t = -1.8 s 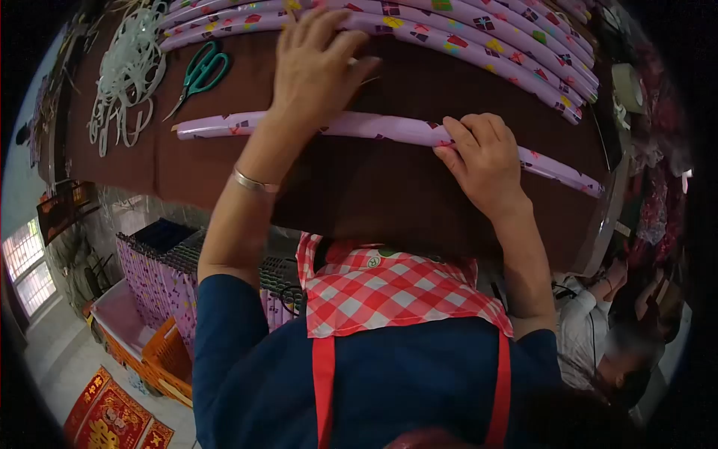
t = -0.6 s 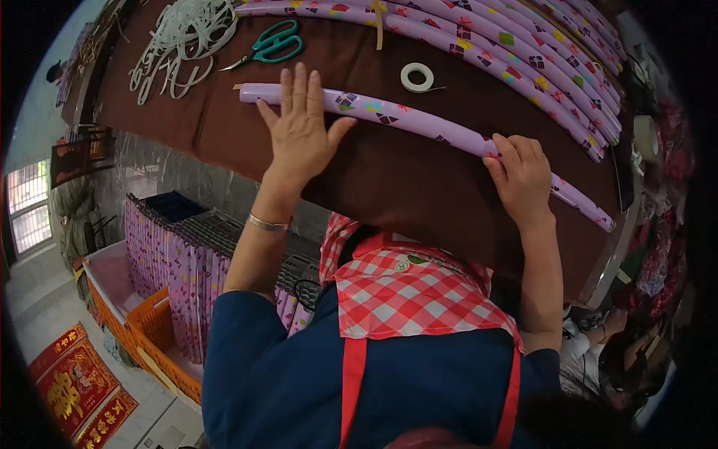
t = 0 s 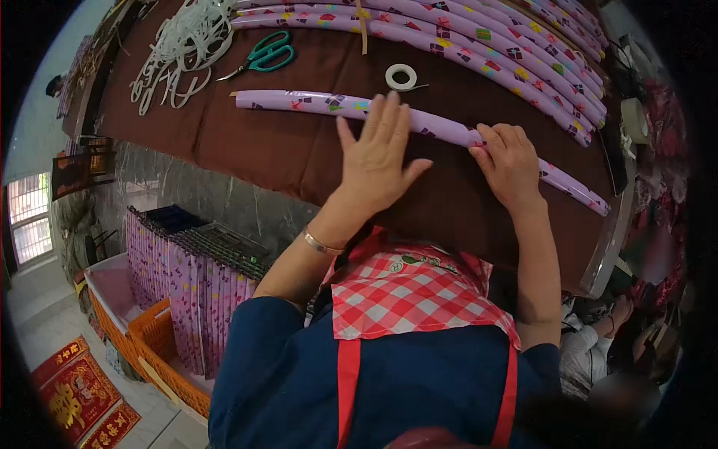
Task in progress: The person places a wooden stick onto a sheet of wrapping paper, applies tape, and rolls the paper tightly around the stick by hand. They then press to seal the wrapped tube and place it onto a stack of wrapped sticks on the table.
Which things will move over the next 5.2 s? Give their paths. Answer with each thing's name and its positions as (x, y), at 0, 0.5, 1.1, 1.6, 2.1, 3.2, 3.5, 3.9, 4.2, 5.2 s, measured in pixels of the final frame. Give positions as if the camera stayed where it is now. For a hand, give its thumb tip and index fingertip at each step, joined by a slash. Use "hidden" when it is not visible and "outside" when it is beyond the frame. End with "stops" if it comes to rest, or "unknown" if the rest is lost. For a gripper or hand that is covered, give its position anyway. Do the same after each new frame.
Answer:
purple patterned paper-wrapped stick: (424, 122) (443, 129) (483, 144) (488, 146) (485, 155) (483, 153) (482, 152) (487, 152) (495, 157) (460, 153)
left hand: (424, 162)/(404, 106) (312, 122)/(278, 85) (464, 179)/(475, 127) (465, 170)/(479, 129) (518, 185)/(529, 176) (507, 176)/(523, 172) (503, 172)/(522, 169) (503, 172)/(522, 169) (504, 173)/(522, 170) (479, 177)/(502, 165)
right hand: (471, 149)/(481, 127) (471, 148)/(482, 129) (493, 168)/(518, 137) (557, 194)/(580, 174) (531, 188)/(553, 166) (530, 189)/(549, 169) (534, 205)/(547, 188) (534, 210)/(545, 193) (507, 200)/(542, 167) (521, 203)/(542, 177)

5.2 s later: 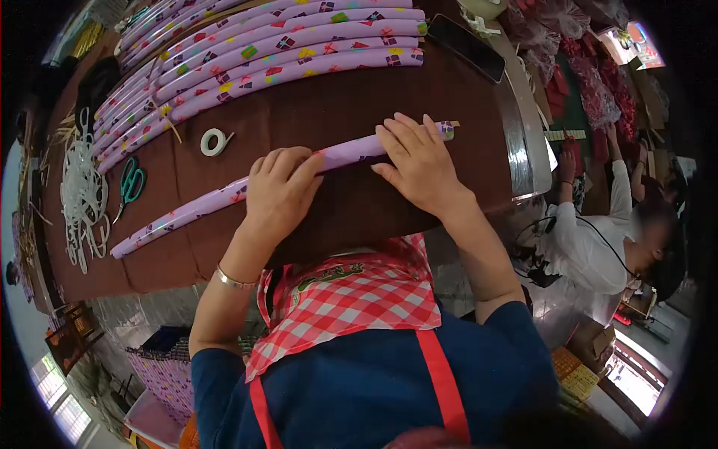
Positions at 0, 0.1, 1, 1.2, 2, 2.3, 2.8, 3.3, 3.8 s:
purple patterned paper-wrapped stick: (280, 173) (279, 174) (289, 171) (278, 176) (271, 178) (265, 181) (239, 191) stops
left hand: (313, 178)/(321, 154) (330, 174)/(342, 148) (331, 167)/(344, 156) (317, 175)/(329, 163) (307, 178)/(318, 167) (307, 178)/(317, 165) (314, 201)/(284, 155) (277, 206)/(246, 170) (258, 201)/(237, 173)
right hand: (378, 167)/(380, 129) (377, 162)/(378, 126) (426, 154)/(438, 122) (431, 154)/(444, 127) (421, 163)/(422, 143) (415, 162)/(419, 146) (338, 173)/(329, 145) (337, 174)/(328, 146) (298, 188)/(281, 171)

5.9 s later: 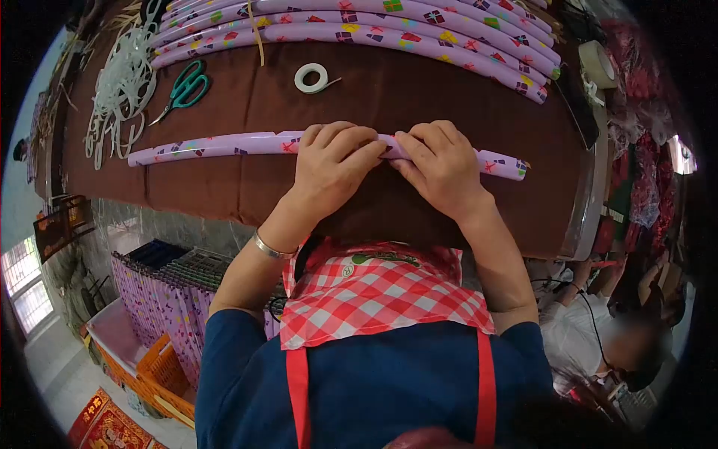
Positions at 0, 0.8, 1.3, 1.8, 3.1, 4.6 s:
purple patterned paper-wrapped stick: (323, 144) (321, 144) (319, 142) (320, 143) (365, 160) (369, 157)
left hand: (373, 159)/(379, 148) (357, 160)/(371, 143) (295, 159)/(289, 127) (249, 158)/(237, 132) (304, 169)/(297, 148) (263, 164)/(230, 132)
right hand: (401, 164)/(400, 139) (397, 165)/(395, 138) (396, 164)/(394, 137) (398, 164)/(397, 137) (367, 172)/(349, 154) (402, 176)/(399, 146)

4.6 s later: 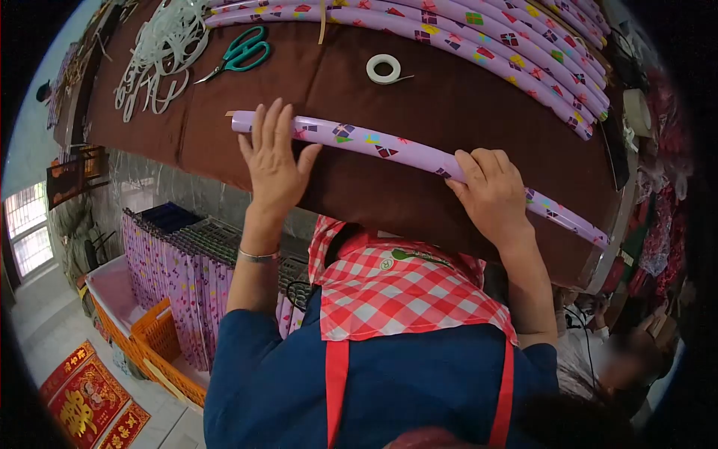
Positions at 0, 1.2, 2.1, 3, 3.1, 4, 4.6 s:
purple patterned paper-wrapped stick: (429, 159) (432, 167) (429, 167) (426, 166) (425, 166) (440, 166) (444, 171)
left hand: (316, 144)/(288, 105) (315, 161)/(311, 149) (316, 165)/(314, 153) (313, 166)/(285, 131) (314, 168)/(285, 132) (447, 227)/(449, 171) (405, 164)/(398, 140)
right hand: (454, 184)/(460, 154) (476, 190)/(481, 166) (476, 191)/(481, 165) (477, 190)/(481, 164) (476, 190)/(479, 164) (479, 190)/(483, 163) (479, 195)/(486, 169)

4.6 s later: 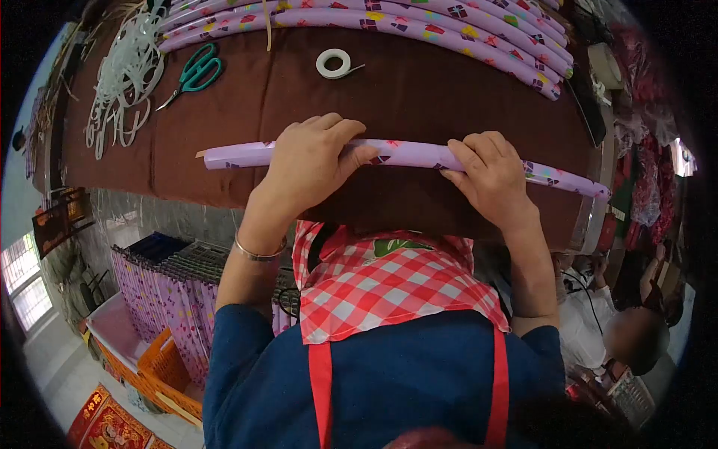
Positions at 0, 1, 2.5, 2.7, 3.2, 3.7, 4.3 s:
purple patterned paper-wrapped stick: (409, 154) (429, 194) (437, 206) stops
left hand: (368, 153)/(358, 131) (390, 209)/(393, 177) (407, 215)/(399, 203) (437, 225)/(419, 206) (402, 214)/(401, 205) (380, 208)/(380, 203) (429, 215)/(416, 206)
right hand: (451, 173)/(453, 145) (423, 202)/(408, 170) (468, 207)/(467, 192) (458, 206)/(457, 194) (472, 206)/(472, 193) (476, 208)/(478, 197) (467, 205)/(470, 198)

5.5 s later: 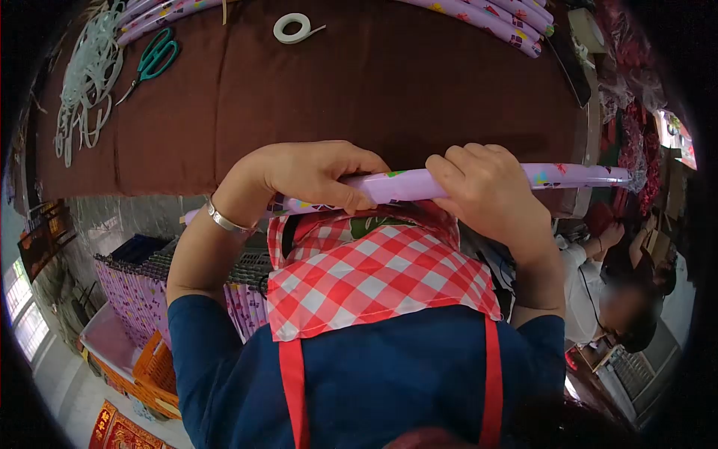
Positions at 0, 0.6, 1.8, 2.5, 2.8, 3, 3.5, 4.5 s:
purple patterned paper-wrapped stick: (408, 185) (402, 198) (399, 152) (388, 65) (407, 45) (376, 9) outside outside
short tan strip: (224, 10) (224, 10) (224, 10) (224, 10) outside hidden hidden hidden
left hand: (368, 214)/(389, 193) (348, 230)/(382, 205) (324, 182)/(309, 154) (214, 4)/(198, 18) outside unknown
right hand: (439, 189)/(442, 175) (428, 213)/(393, 192) (370, 157)/(375, 154) (508, 110)/(523, 98) (503, 94)/(522, 81) (483, 61)/(508, 43) outside outside

